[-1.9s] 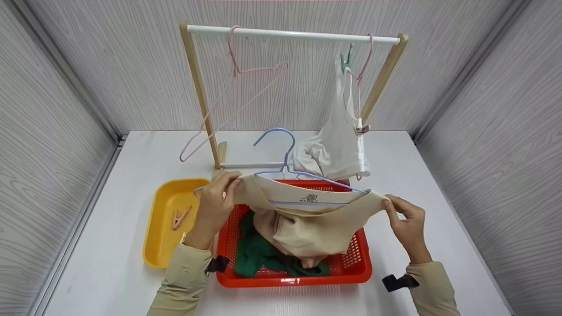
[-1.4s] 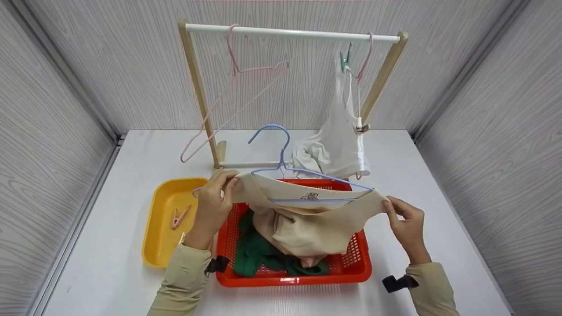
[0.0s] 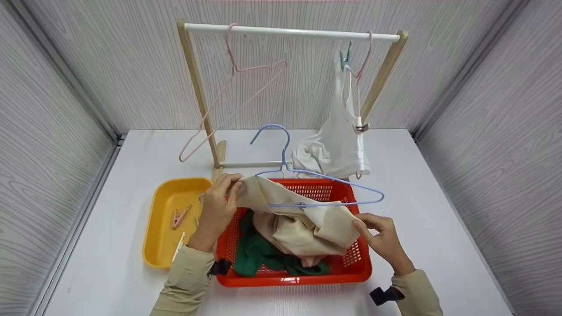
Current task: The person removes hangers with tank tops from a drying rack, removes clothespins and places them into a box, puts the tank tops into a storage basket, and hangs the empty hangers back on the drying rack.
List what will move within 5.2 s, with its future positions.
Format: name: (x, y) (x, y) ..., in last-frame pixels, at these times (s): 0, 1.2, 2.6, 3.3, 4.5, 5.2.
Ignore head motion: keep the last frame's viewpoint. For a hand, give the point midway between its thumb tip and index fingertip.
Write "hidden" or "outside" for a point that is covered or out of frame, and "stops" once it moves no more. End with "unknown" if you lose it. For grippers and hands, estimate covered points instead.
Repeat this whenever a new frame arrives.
blue wire hanger: (286, 177) (293, 183) (297, 189) (298, 189) (319, 185) (337, 184)
left hand: (240, 177) (248, 181) (252, 185) (252, 186) (243, 187) (236, 187)
right hand: (348, 217) (340, 218) (364, 200) (365, 201) (387, 200) (409, 199)

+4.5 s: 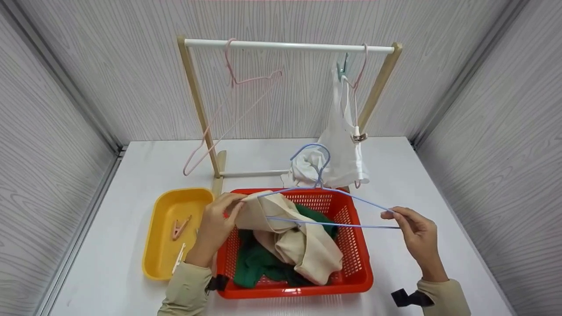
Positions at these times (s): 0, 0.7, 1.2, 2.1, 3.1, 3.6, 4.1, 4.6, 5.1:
blue wire hanger: (318, 195) (336, 193) (354, 173) (324, 164) (317, 122) (319, 101) (311, 97) (301, 104) (289, 105)
left hand: (243, 197) (235, 197) (232, 204) (247, 227) stops
right hand: (387, 209) (407, 208) (421, 204) (388, 197) (369, 167) (362, 145) (349, 135) (335, 138) (313, 150)

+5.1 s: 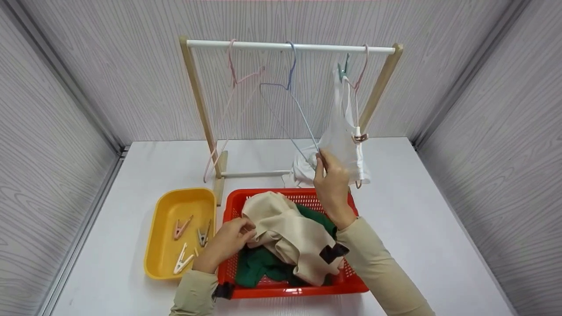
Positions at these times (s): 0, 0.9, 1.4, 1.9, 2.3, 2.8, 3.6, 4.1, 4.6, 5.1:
pink wire hanger: (357, 95) (357, 95) (357, 95) (357, 95) (357, 95) (356, 94) (357, 92) (357, 93) (364, 88) (369, 86)
teal clothespin: (342, 71) (342, 71) (342, 71) (342, 71) (342, 71) (342, 71) (329, 73) (324, 74) (329, 68) (330, 62)
pinkish-brown clothespin: (361, 138) (361, 138) (361, 138) (361, 138) (361, 138) (361, 138) (373, 138) (376, 138) (381, 136) (385, 136)
left hand: (253, 227) (254, 227) (254, 225) (256, 218) (257, 218) (258, 219) (257, 219) (258, 218) (259, 218) (273, 212)
right hand: (314, 150) (311, 162) (328, 164) (347, 155) (355, 150) (355, 150) (370, 152) (372, 152) (375, 152) (377, 152)

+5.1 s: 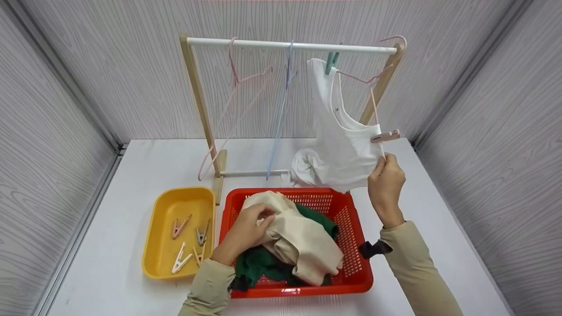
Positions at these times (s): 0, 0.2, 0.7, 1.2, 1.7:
left hand: (273, 211) (291, 211) (323, 205) (328, 199) unknown

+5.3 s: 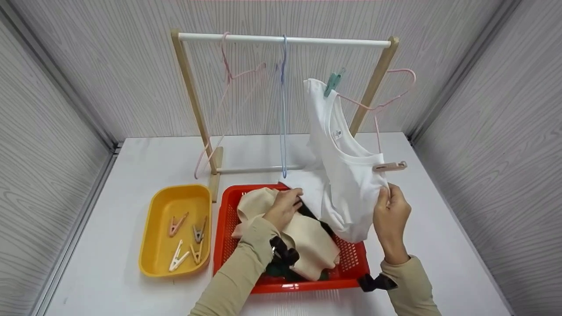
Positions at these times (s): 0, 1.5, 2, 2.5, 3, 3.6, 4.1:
white tank top: (344, 176) (339, 176) (339, 181) (336, 187) (334, 187) (331, 187) (331, 192)
pink wire hanger: (373, 111) (375, 115) (380, 122) (367, 126) stops
teal clothespin: (332, 83) (333, 86) (333, 92) (326, 104) (322, 102) stops
pinkish-brown clothespin: (389, 167) (389, 170) (399, 175) (391, 176) stops
left hand: (300, 186) (316, 160) (328, 186) (302, 201) (289, 200) (279, 197) (298, 206)
right hand: (378, 182) (380, 183) (387, 189) (383, 191) stops

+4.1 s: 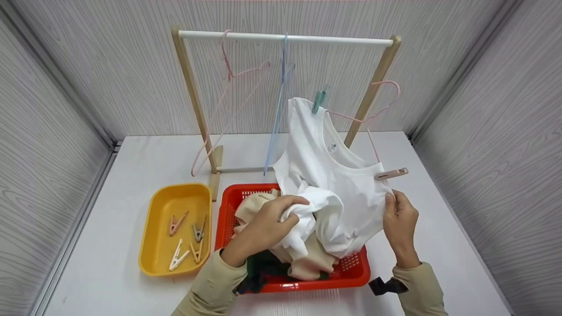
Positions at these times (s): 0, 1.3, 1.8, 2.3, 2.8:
white tank top: (332, 191) (319, 207) (313, 215) (309, 222) hidden
pink wire hanger: (364, 123) (348, 142) (336, 155) (330, 163) hidden
teal clothespin: (319, 101) (292, 127) (274, 146) (259, 162) hidden
pinkish-brown clothespin: (391, 174) (389, 184) (386, 191) (386, 197) hidden
left hand: (299, 205) (270, 234) (263, 200) (237, 190) unknown
right hand: (383, 189) (386, 199) (384, 205) (385, 210) unknown

